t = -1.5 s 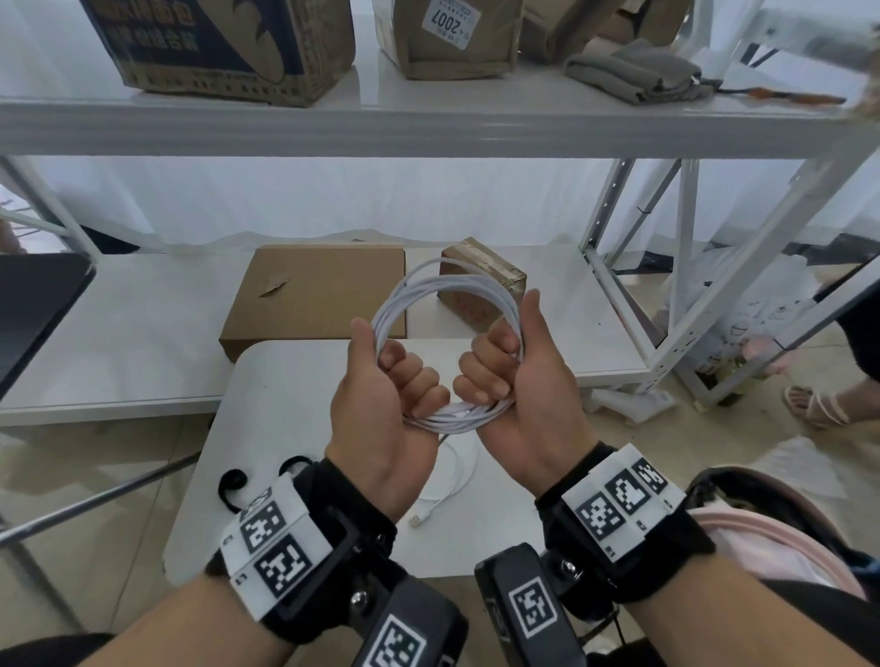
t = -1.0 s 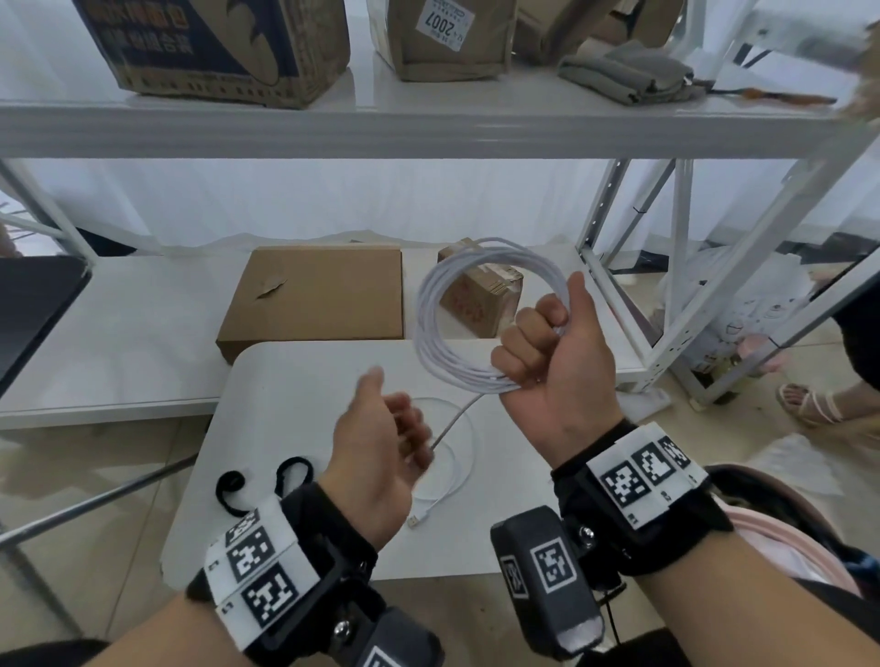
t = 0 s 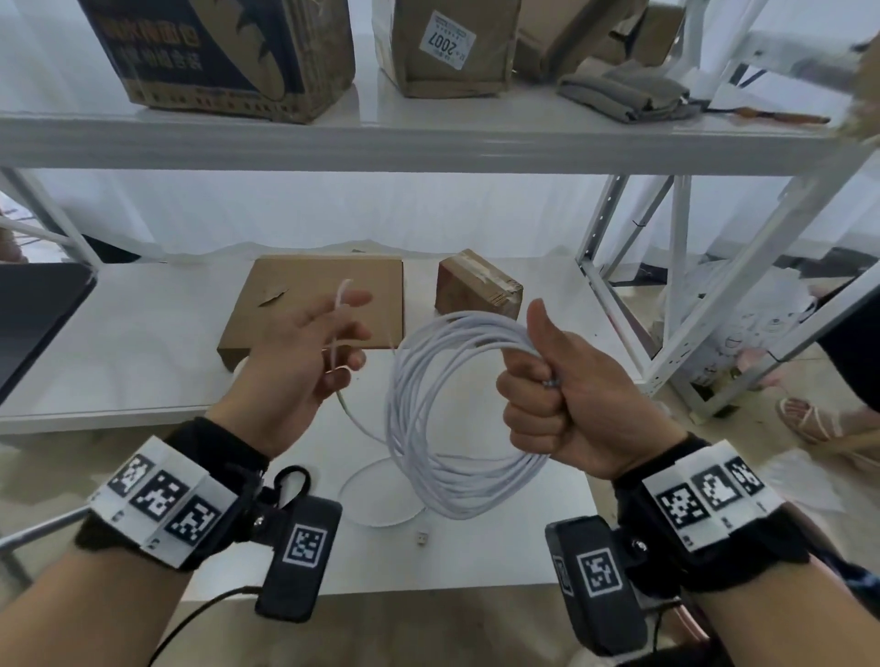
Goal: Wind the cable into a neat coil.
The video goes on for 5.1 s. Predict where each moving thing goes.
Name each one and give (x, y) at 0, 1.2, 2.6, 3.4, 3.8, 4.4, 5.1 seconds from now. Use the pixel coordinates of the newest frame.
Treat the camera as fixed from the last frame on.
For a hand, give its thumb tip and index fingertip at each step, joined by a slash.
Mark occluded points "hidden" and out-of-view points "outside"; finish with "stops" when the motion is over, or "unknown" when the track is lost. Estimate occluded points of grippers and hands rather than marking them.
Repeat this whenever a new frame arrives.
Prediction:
white cable: (465, 413) (440, 429) (456, 370) (435, 361) (463, 350) (470, 354) (467, 392)
left hand: (347, 309)/(371, 301) (447, 351)/(464, 358) (391, 315)/(423, 332) (346, 318)/(391, 343) (373, 318)/(427, 340) (409, 352)/(417, 353) (383, 323)/(421, 333)
right hand: (538, 297)/(551, 369) (448, 366)/(451, 395) (536, 307)/(480, 337) (509, 293)/(435, 312) (541, 292)/(521, 334) (559, 289)/(537, 335) (533, 295)/(531, 358)

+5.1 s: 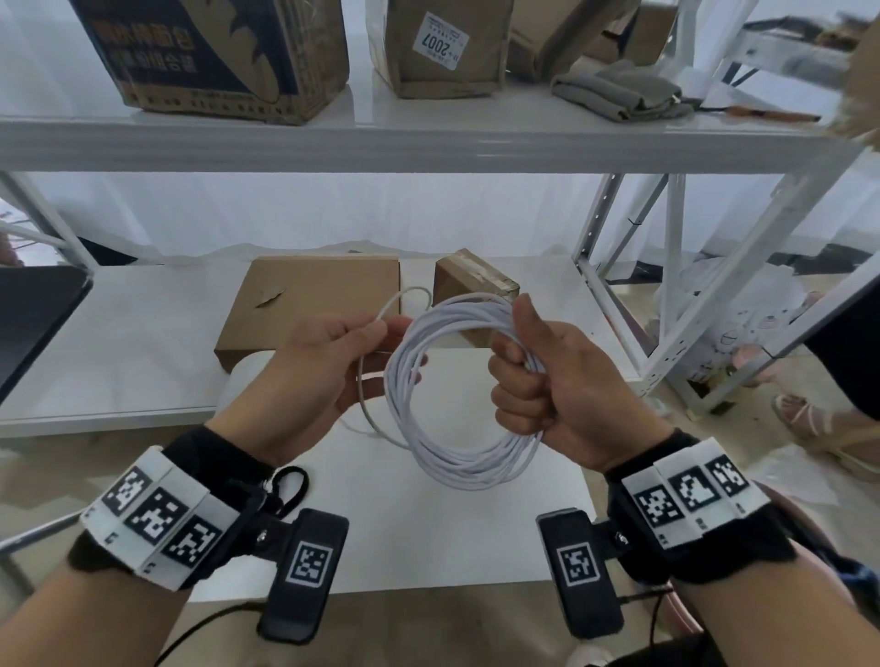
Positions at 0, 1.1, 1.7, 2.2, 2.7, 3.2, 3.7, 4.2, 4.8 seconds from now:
white cable: (462, 391) (452, 400) (446, 405) (469, 366) (455, 362) (441, 353) (498, 329) (469, 354) (450, 399)
left hand: (378, 323)/(416, 333) (417, 309)/(431, 373) (406, 294)/(389, 365) (406, 310)/(449, 324) (371, 306)/(414, 322) (365, 319)/(390, 355) (399, 353)/(428, 386) (406, 357)/(424, 373) (387, 319)/(431, 348)
right hand: (525, 293)/(524, 356) (500, 305)/(450, 373) (486, 306)/(463, 373) (537, 288)/(525, 341) (528, 295)/(512, 338) (517, 305)/(485, 348) (588, 288)/(561, 338) (562, 289)/(545, 348) (526, 295)/(531, 369)

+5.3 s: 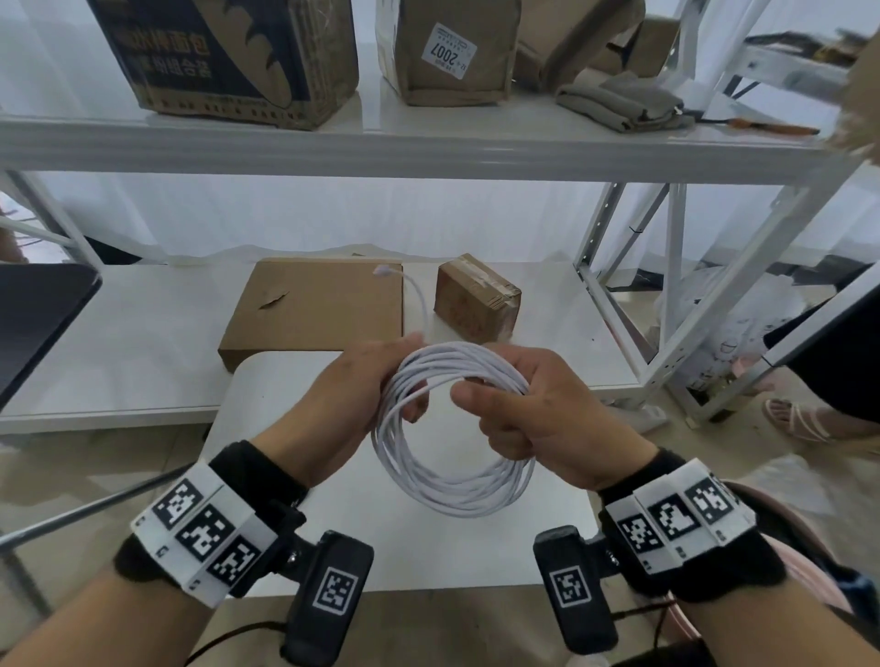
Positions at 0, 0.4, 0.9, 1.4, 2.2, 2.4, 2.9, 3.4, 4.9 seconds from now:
white cable: (452, 428) (458, 427) (450, 436) (440, 448) (436, 411) (433, 390) (447, 402) (458, 453) (458, 421)
left hand: (416, 329)/(426, 396) (466, 370)/(443, 415) (473, 384)/(471, 407) (472, 394)/(439, 430) (437, 326)/(406, 371) (380, 294)/(390, 353) (380, 321)/(400, 369) (450, 364)/(463, 363) (432, 347)/(444, 353)
right hand: (453, 385)/(450, 388) (452, 379)/(459, 300) (452, 383)/(446, 307) (448, 404)/(423, 369) (468, 375)/(458, 381) (503, 330)/(455, 337) (470, 363)/(448, 363) (479, 339)/(454, 396) (484, 327)/(485, 380)

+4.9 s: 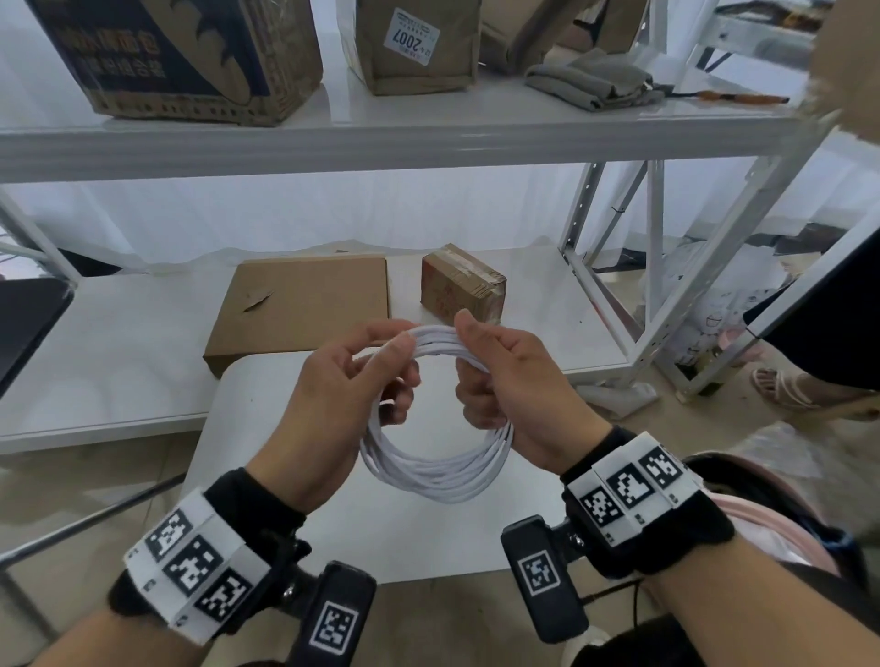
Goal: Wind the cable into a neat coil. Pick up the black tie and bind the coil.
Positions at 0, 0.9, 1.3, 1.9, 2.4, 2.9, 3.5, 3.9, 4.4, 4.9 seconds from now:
white cable: (436, 413) (370, 446) (290, 497) (315, 483) (370, 503) (371, 498) (379, 501) stops
black strap tie: hidden hidden hidden (195, 545) (195, 545) (195, 545) (189, 514) (237, 465) (343, 508) (417, 413)
left hand: (405, 340)/(420, 345) (328, 351)/(338, 391) (219, 392)/(249, 451) (237, 400)/(291, 425) (332, 474)/(333, 463) (328, 485)/(323, 482) (289, 503)/(279, 486) (316, 422)/(320, 421) (383, 361)/(399, 360) (409, 375)/(427, 389)
right hand: (458, 317)/(460, 369) (395, 335)/(396, 397) (316, 367)/(323, 436) (335, 374)/(348, 428) (383, 419)/(384, 458) (377, 457)/(385, 454) (389, 454)/(401, 444) (375, 422)/(376, 411) (400, 374)/(394, 396) (462, 344)/(447, 334)

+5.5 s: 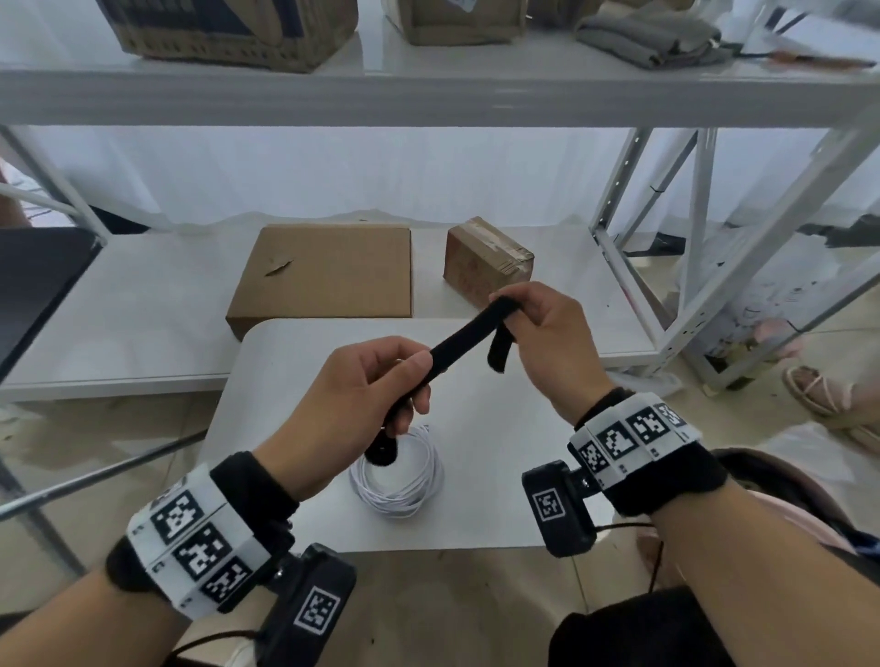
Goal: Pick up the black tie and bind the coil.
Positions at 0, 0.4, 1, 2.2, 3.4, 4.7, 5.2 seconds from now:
white cable: (396, 470) (396, 470) (396, 470) (396, 470) (405, 477) (399, 422) (417, 359)
black strap tie: (447, 353) (416, 380) (391, 420) (430, 467) (410, 443) (432, 452) hidden
left hand: (421, 357)/(434, 376) (418, 345)/(426, 351) (421, 360)/(434, 353) (405, 382)/(403, 371) (387, 443)/(380, 426) (404, 366)/(399, 380) (391, 290)/(409, 326)
right hand: (507, 313)/(488, 299) (423, 361)/(413, 334) (437, 317)/(396, 355) (434, 377)/(431, 388) (419, 429)/(411, 433) (444, 358)/(434, 364) (444, 332)/(414, 320)

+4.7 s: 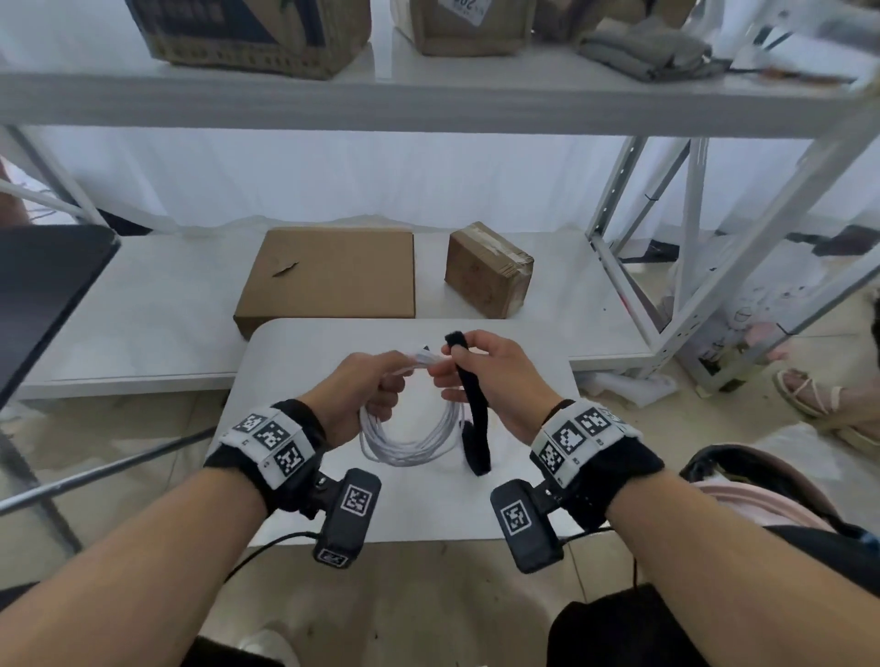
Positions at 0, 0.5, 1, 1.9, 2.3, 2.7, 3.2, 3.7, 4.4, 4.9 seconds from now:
white cable: (411, 410) (438, 340) (437, 354) (449, 363) (455, 380) (461, 384) (468, 387) (483, 410) (454, 397) (417, 354)
black strap tie: (473, 400) (480, 367) (439, 377) (451, 391) (460, 399) (465, 400) (446, 405) (471, 384) (471, 320) (422, 338)
left hand: (414, 358)/(410, 371) (408, 281)/(425, 315) (410, 297)/(425, 329) (418, 297)/(426, 336) (416, 309)/(432, 325) (459, 333)/(456, 319) (467, 345)/(468, 336) (487, 357)/(470, 361) (424, 321)/(437, 332) (372, 287)/(386, 302)
right hand: (454, 350)/(444, 355) (460, 319)/(432, 308) (430, 333)/(437, 317) (434, 356)/(475, 286) (440, 356)/(448, 320) (457, 346)/(473, 324) (492, 284)/(448, 331) (502, 319)/(513, 286) (507, 287)/(499, 279) (438, 366)/(437, 338)

